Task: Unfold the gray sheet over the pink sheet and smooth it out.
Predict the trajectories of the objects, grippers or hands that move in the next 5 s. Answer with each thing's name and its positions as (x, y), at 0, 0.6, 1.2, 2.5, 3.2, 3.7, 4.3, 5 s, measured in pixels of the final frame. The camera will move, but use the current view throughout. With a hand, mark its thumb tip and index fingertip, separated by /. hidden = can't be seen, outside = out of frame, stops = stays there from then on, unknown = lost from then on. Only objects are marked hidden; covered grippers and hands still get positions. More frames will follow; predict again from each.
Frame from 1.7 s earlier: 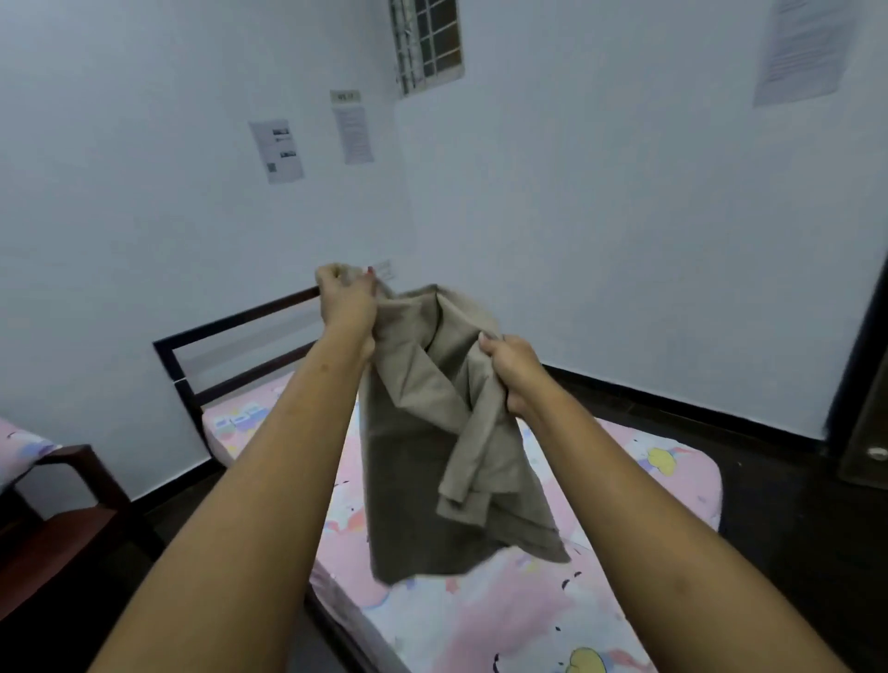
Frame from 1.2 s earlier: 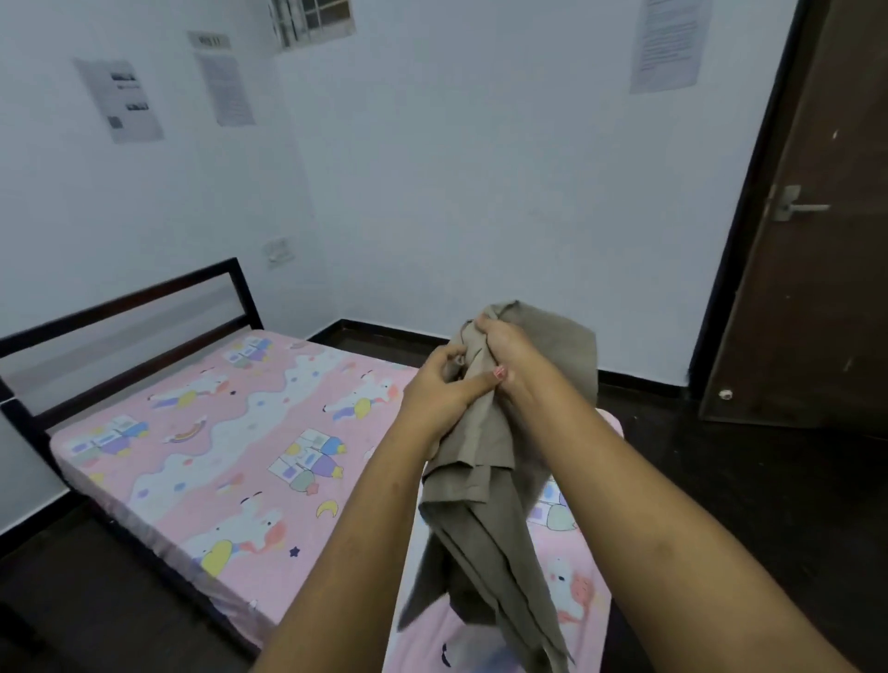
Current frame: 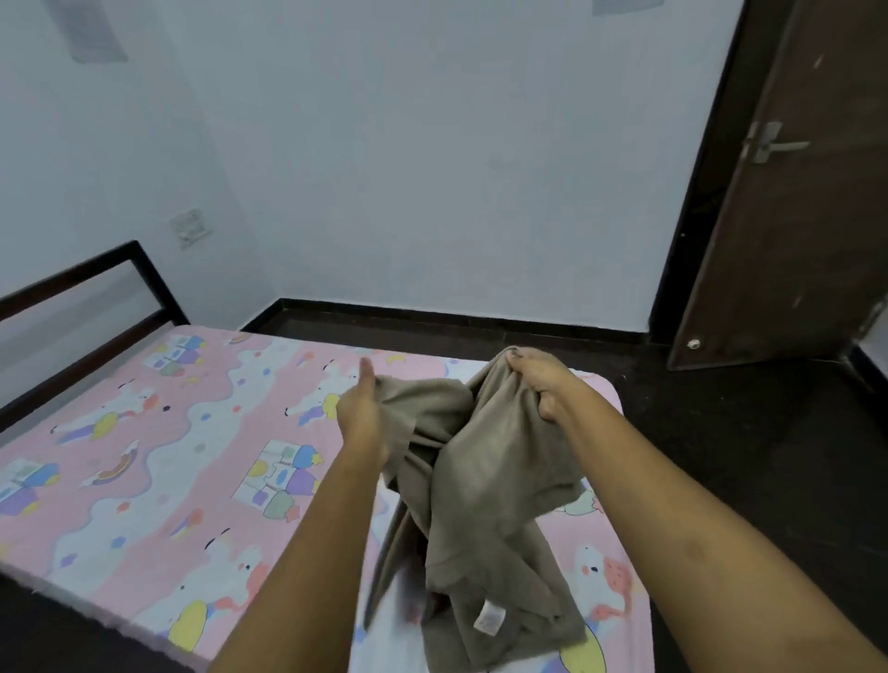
gray striped sheet: (479, 500) (461, 317) (478, 417) (464, 431) (466, 428) (455, 191) (459, 243) (408, 13)
left hand: (371, 358)/(386, 384) (370, 316)/(367, 302) (453, 251)/(480, 255) (430, 259)/(449, 259) (359, 227)/(365, 221) outside (282, 17)/(307, 15) outside
right hand: (506, 353)/(497, 363) (626, 64)/(594, 85) (427, 205)/(438, 199) (505, 326)/(510, 309) (474, 383)/(485, 355) outside (495, 152)/(519, 102) outside

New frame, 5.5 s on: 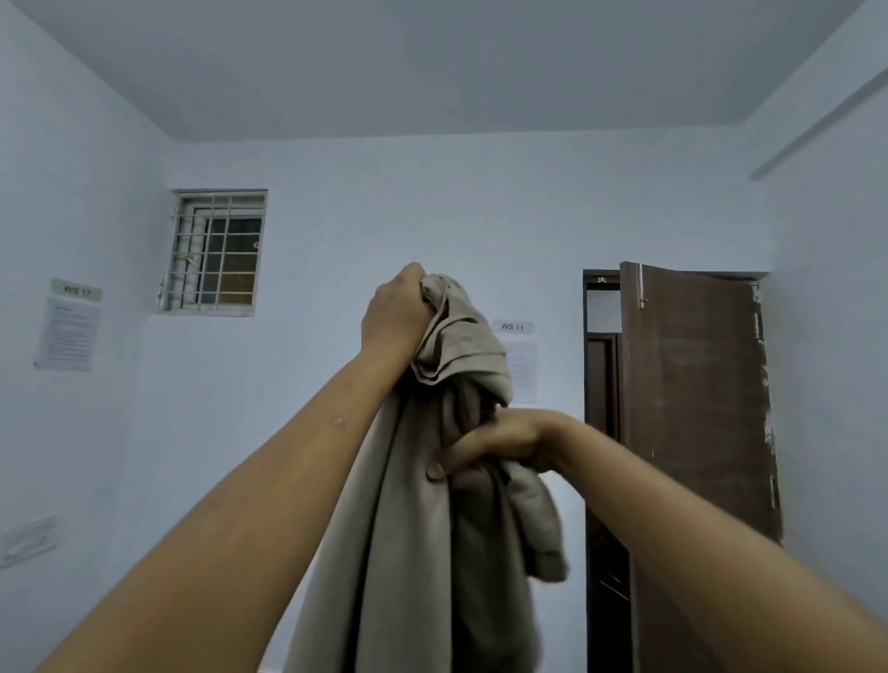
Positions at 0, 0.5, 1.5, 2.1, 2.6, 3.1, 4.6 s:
gray striped sheet: (430, 500) (470, 551) outside (508, 507) (498, 617) outside (473, 652)
left hand: (421, 288)/(420, 300) (431, 441)/(427, 402) outside (407, 342)/(418, 333) unknown
right hand: (440, 483)/(435, 475) (516, 343)/(509, 350) outside (568, 336)/(559, 324) unknown

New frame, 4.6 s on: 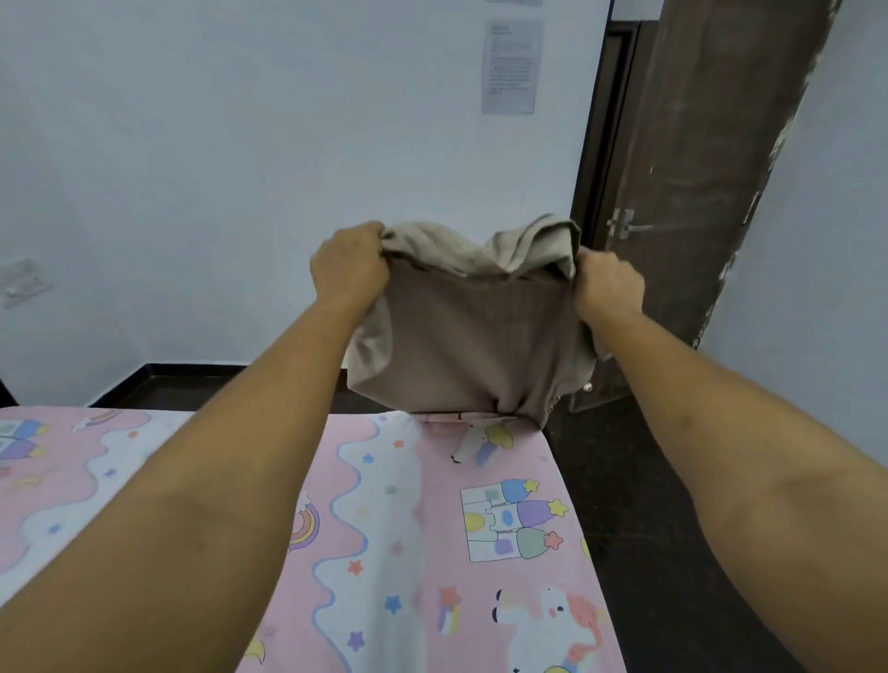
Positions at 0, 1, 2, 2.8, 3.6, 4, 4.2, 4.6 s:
gray striped sheet: (472, 326) outside outside outside (440, 596) stops
left hand: (368, 255)/(380, 248) outside unknown
right hand: (585, 268)/(574, 267) outside outside outside outside outside (729, 604)/(705, 593) (682, 471)/(666, 471)

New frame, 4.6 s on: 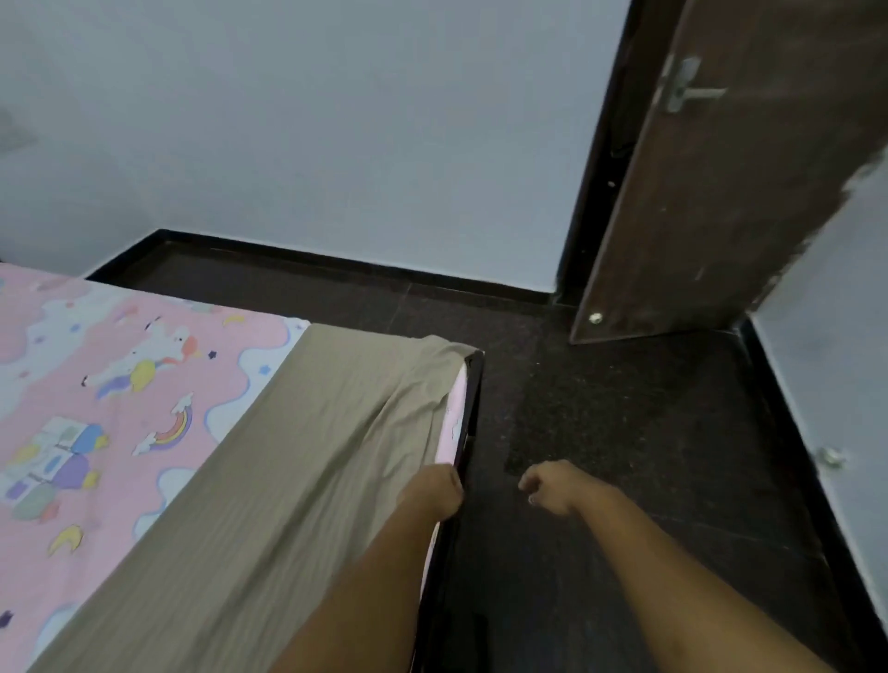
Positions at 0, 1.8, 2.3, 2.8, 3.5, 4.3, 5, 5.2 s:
gray striped sheet: (284, 493) hidden (290, 599) (301, 576) (301, 576) (301, 576) (291, 583) (300, 544)
pink unicorn-print sheet: (90, 430) (90, 430) (90, 430) (239, 335) (273, 338) (261, 351) (109, 456) (109, 456)

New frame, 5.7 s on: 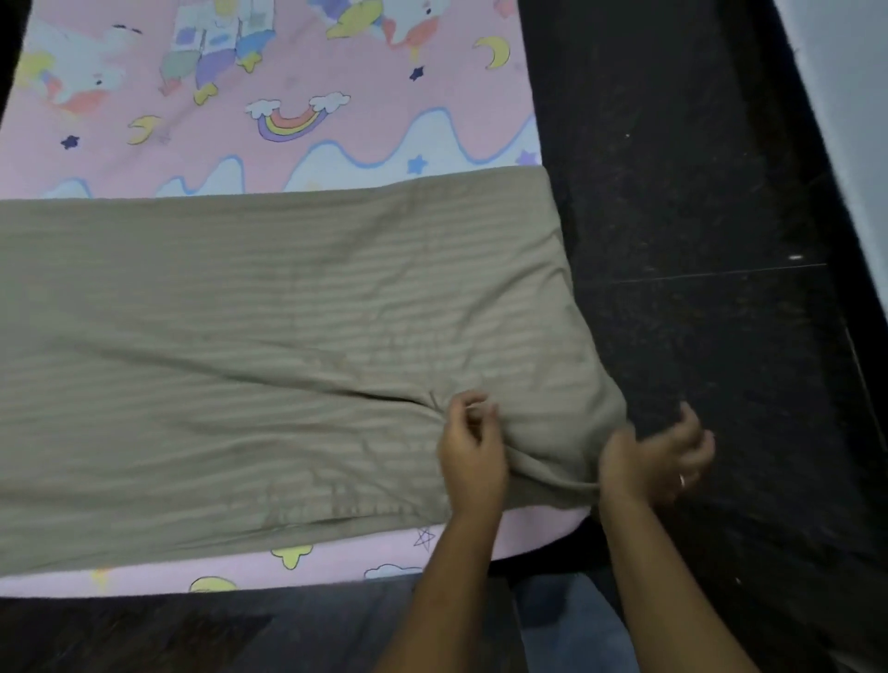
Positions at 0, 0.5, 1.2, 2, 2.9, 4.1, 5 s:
gray striped sheet: (298, 375) (306, 382) (346, 365) (349, 340) (343, 347) (363, 309) (374, 314)
left hand: (488, 407)/(488, 400) (445, 448)/(423, 517) (492, 484)/(476, 513) (575, 548)/(565, 546) (615, 460)/(598, 462) (666, 386)/(621, 371) (584, 477)/(568, 519)
right hand: (622, 430)/(675, 409) (517, 318)/(494, 296) (468, 237)/(458, 180) (547, 121)/(541, 130) (537, 172)/(533, 161) (599, 413)/(569, 410) (658, 441)/(621, 459)

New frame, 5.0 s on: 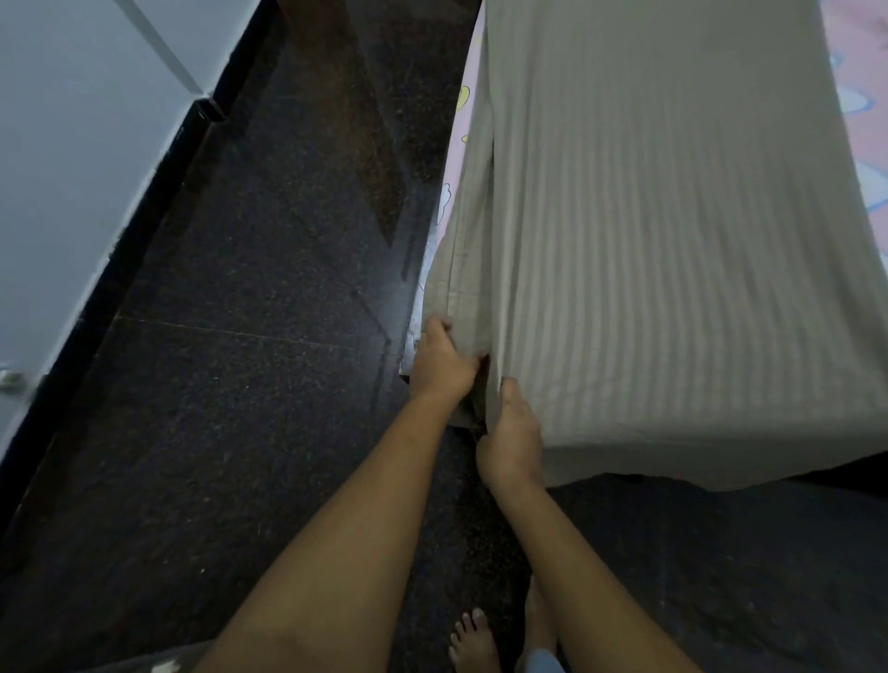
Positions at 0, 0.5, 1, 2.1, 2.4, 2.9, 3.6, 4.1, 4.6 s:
gray striped sheet: (659, 236) (659, 235) (675, 203) (705, 198) (697, 186) (669, 171) (622, 142) (613, 119) (591, 98)
left hand: (483, 347)/(452, 328) (446, 358)/(455, 371) (446, 384)/(433, 366) (797, 443)/(797, 424) (681, 399)/(659, 357) (405, 369)/(388, 335) (471, 204)/(461, 206) (497, 141)/(485, 142) (504, 75)/(494, 71)
right hand: (501, 422)/(491, 383) (436, 454)/(429, 420) (600, 469)/(580, 449) outside outside (448, 390)/(445, 339) (421, 257)/(461, 215) (460, 192)/(494, 162) (457, 154)/(469, 146)

